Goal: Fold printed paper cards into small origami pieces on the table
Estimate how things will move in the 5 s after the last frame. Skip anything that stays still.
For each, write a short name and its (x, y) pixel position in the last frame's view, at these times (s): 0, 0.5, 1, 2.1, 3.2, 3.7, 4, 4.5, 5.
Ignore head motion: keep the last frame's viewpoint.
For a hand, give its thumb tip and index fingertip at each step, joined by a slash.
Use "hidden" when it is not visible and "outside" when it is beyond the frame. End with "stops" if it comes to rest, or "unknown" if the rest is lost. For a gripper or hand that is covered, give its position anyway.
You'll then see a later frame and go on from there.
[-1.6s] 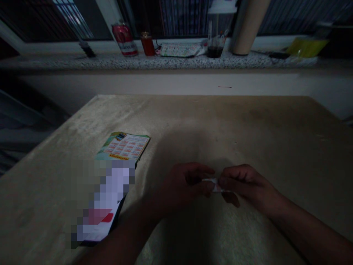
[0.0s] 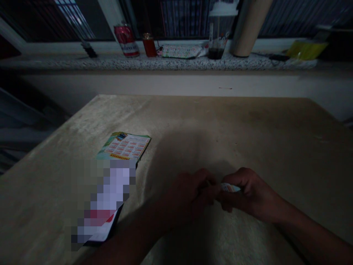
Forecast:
small folded paper boat: (227, 188) (228, 190) (223, 185) (212, 171) (200, 166) (175, 138) (175, 137) (173, 138) (171, 139)
printed paper card: (125, 146) (125, 146) (125, 146) (125, 146) (125, 146) (125, 146) (125, 146) (125, 146) (144, 147)
left hand: (219, 188)/(217, 195) (223, 192)/(217, 199) (222, 185)/(218, 193) (203, 168)/(204, 174) (195, 165)/(195, 153) (178, 136)/(175, 131) (176, 136)/(173, 131) unknown
right hand: (214, 202)/(224, 210) (215, 202)/(227, 217) (210, 205)/(225, 218) (223, 174)/(226, 180) (203, 164)/(207, 174) (176, 140)/(179, 138) (178, 141)/(180, 139) (157, 147)/(156, 139) (148, 159)/(143, 153)

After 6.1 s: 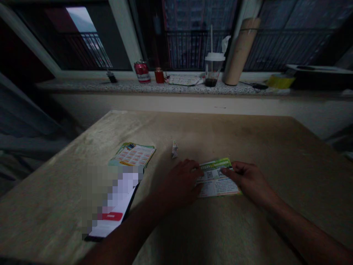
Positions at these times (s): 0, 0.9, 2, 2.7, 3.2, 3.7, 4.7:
printed paper card: (215, 178) (210, 189) (207, 190) stops
left hand: (200, 184)/(203, 178) (193, 184)/(198, 181) (194, 190)/(197, 179) stops
right hand: (220, 171)/(222, 174) (219, 196)/(210, 192) (215, 197)/(206, 195) stops

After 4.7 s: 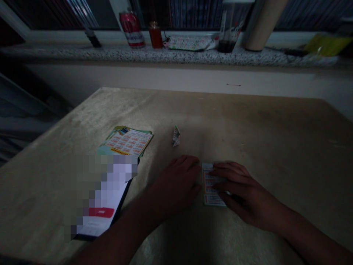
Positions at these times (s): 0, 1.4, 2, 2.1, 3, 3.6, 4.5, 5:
left hand: (198, 184)/(203, 171) (200, 184)/(205, 170) (204, 189)/(207, 174) (204, 189)/(207, 174) (203, 188)/(205, 173) (204, 184)/(211, 174) (209, 198)/(227, 197) (206, 192)/(222, 184)
right hand: (222, 193)/(212, 192) (222, 193)/(212, 191) (224, 188)/(215, 182) (225, 179)/(222, 179) (222, 181)/(244, 192) (227, 181)/(237, 176) (220, 170)/(237, 173) (225, 172)/(237, 179)

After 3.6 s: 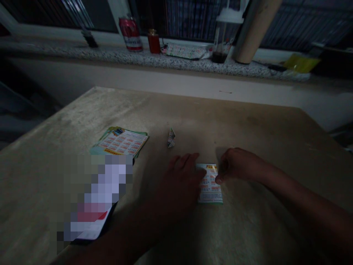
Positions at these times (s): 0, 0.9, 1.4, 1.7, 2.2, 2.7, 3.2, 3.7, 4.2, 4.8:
printed paper card: (209, 183) (209, 183) (209, 183) (209, 183) (209, 184) (210, 183) (210, 180) (216, 174) (215, 177) (215, 173)
left hand: (198, 184)/(204, 174) (202, 197)/(219, 196) (200, 191)/(214, 184) (197, 191)/(213, 185) (198, 191)/(214, 185) (197, 192)/(213, 190) (197, 170)/(199, 168) (207, 176)/(205, 169) (211, 176)/(207, 184) (208, 175)/(210, 176)
right hand: (219, 181)/(228, 176) (212, 170)/(228, 173) (217, 173)/(228, 178) (218, 188)/(228, 182) (223, 205)/(223, 181) (216, 178)/(214, 165) (217, 175)/(217, 166) (223, 180)/(217, 179) (220, 182)/(219, 180) (223, 179)/(223, 177)

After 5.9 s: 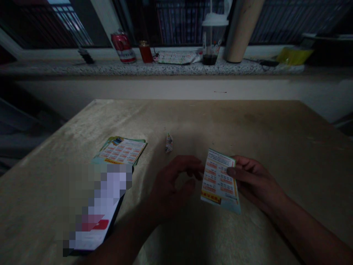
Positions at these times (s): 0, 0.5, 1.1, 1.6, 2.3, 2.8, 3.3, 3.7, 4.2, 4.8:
printed paper card: (220, 180) (219, 179) (223, 176) (224, 187) (217, 185) (215, 187) (215, 188) (214, 190) (213, 195) (209, 194)
left hand: (195, 182)/(202, 168) (200, 186)/(204, 179) (208, 182)/(213, 188) (214, 190)/(222, 180) (212, 188)/(213, 184) (208, 184)/(212, 184) (209, 187)/(212, 186) (209, 186)/(211, 189) (209, 183)/(210, 187) (207, 175)/(207, 183)
right hand: (227, 171)/(229, 174) (226, 199)/(223, 178) (228, 176)/(235, 196) (225, 179)/(224, 186) (224, 187)/(220, 183) (225, 185)/(222, 183) (225, 185)/(221, 185) (225, 187)/(222, 187) (219, 188)/(216, 190) (213, 188)/(207, 184)

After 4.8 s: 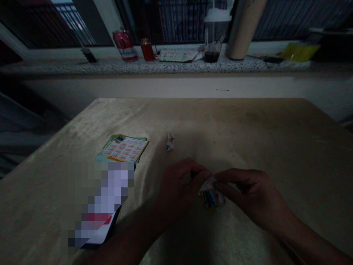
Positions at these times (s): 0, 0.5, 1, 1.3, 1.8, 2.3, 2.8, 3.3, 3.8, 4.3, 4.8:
printed paper card: (211, 192) (206, 185) (209, 186) (214, 190) (217, 190) (216, 185) (211, 176) (213, 180) (214, 176) stops
left hand: (208, 173)/(208, 181) (203, 166)/(201, 174) (204, 167)/(201, 171) (206, 176)/(205, 166) (207, 183)/(209, 180) (210, 202)/(208, 185) (197, 175)/(198, 155) (202, 197)/(206, 194) (207, 189)/(211, 187) (204, 182)/(203, 185) (205, 181)/(202, 185)
right hand: (215, 186)/(208, 181) (217, 186)/(216, 173) (222, 182)/(218, 173) (226, 173)/(224, 172) (224, 172)/(228, 163) (221, 169)/(222, 162) (222, 172)/(218, 161) (219, 181)/(212, 176) (222, 182)/(213, 177) (222, 181)/(214, 176) (219, 182)/(214, 176)

